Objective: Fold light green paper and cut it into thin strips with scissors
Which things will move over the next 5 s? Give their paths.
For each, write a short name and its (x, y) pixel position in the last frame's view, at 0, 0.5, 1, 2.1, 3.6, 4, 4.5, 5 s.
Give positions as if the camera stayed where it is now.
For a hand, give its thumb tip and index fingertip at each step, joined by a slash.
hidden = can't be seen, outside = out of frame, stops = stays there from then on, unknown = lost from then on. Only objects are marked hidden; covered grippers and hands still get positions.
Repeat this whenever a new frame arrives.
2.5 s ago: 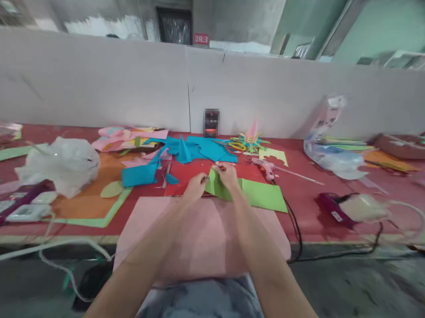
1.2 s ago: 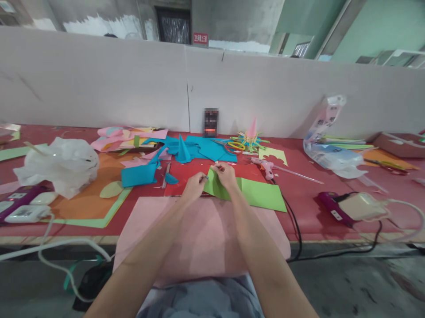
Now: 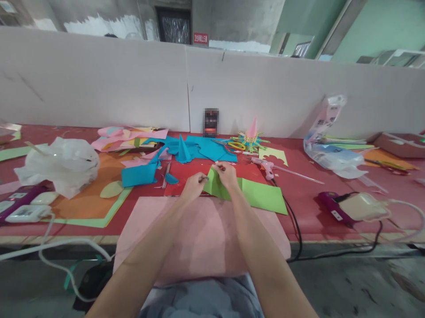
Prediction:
light green paper sheet: (244, 191) (215, 164) (213, 157) (218, 161) stops
left hand: (207, 179)/(207, 182) (189, 166)/(191, 166) (189, 165)/(190, 166) (202, 171)/(205, 169) stops
right hand: (214, 164)/(214, 167) (222, 158)/(214, 165) (200, 168)/(197, 173) (207, 167)/(206, 167) (204, 167)/(205, 166) (204, 167)/(206, 166) (206, 167)/(206, 165) (203, 169)/(205, 167)

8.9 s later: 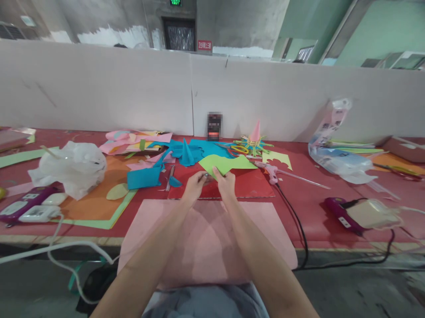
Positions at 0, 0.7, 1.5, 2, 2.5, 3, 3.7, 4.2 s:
right hand: (215, 168)/(213, 167) (213, 169)/(213, 167) (209, 171)/(211, 174) (208, 170)/(207, 174) stops

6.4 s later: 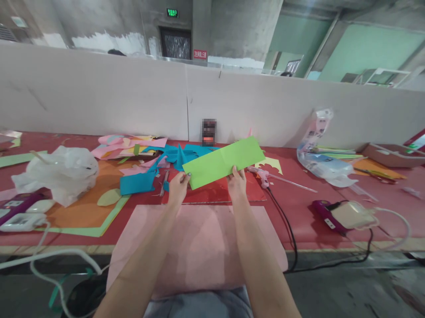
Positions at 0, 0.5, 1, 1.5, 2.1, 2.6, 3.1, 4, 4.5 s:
light green paper sheet: (224, 162) (226, 163) (228, 163) (228, 163) (226, 161) (212, 166) (209, 170) (209, 168) (206, 174)
left hand: (191, 175)/(189, 181) (192, 178)/(194, 177) (191, 179)/(194, 171) (196, 178)/(196, 174) (193, 177)/(190, 182) (189, 176)/(189, 180) (187, 176)/(189, 179) (188, 176)/(188, 180) (185, 171)/(190, 170)
right hand: (234, 167)/(236, 165) (237, 167)/(240, 165) (238, 168)/(242, 168) (238, 167)/(241, 165) (234, 167)/(237, 163) (228, 170)/(229, 165) (227, 177)/(219, 174) (225, 173)/(226, 172) (224, 180)/(215, 176)

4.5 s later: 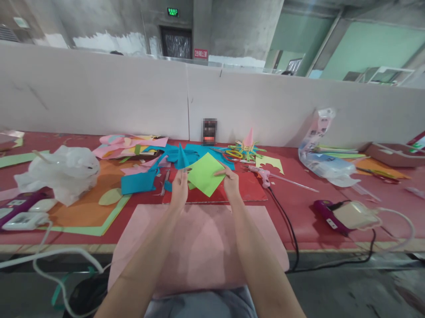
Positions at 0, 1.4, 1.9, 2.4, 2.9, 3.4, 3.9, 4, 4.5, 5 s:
light green paper sheet: (207, 173) (202, 173) (203, 171) (209, 167) (212, 167) (228, 159) (223, 161) stops
left hand: (185, 171)/(191, 169) (196, 174)/(197, 171) (205, 182)/(201, 175) (204, 180)/(203, 181) (202, 178)/(203, 178) (179, 171)/(178, 173) (182, 171)/(184, 169) (181, 172)/(186, 172) (192, 174)/(190, 170) (192, 173)/(189, 177)
right hand: (225, 180)/(216, 175) (222, 181)/(213, 178) (224, 181)/(215, 178) (227, 176)/(222, 174) (228, 172)/(227, 170) (231, 167)/(233, 164) (229, 167)/(230, 164) (229, 168)/(230, 164) (230, 168)/(232, 166) (229, 166)/(227, 161)

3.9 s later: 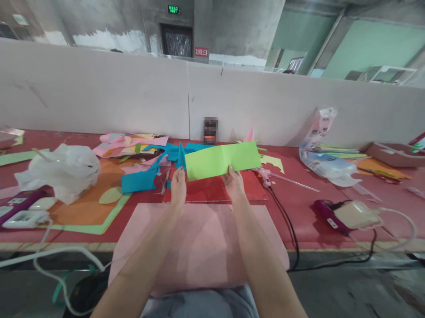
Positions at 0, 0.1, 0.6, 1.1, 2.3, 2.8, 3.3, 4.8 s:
light green paper sheet: (223, 160) (222, 160) (224, 160) (224, 161) (221, 170) (221, 172) (221, 173) (219, 168)
left hand: (183, 170)/(184, 168) (182, 171)/(187, 171) (193, 173)/(190, 169) (192, 172)/(190, 176) (195, 176)/(195, 173) (195, 178)/(198, 177) (197, 180)/(198, 179) (198, 176)/(197, 179)
right hand: (229, 166)/(231, 163) (230, 167)/(231, 163) (231, 167)/(233, 165) (229, 165)/(228, 160) (201, 176)/(205, 167) unknown

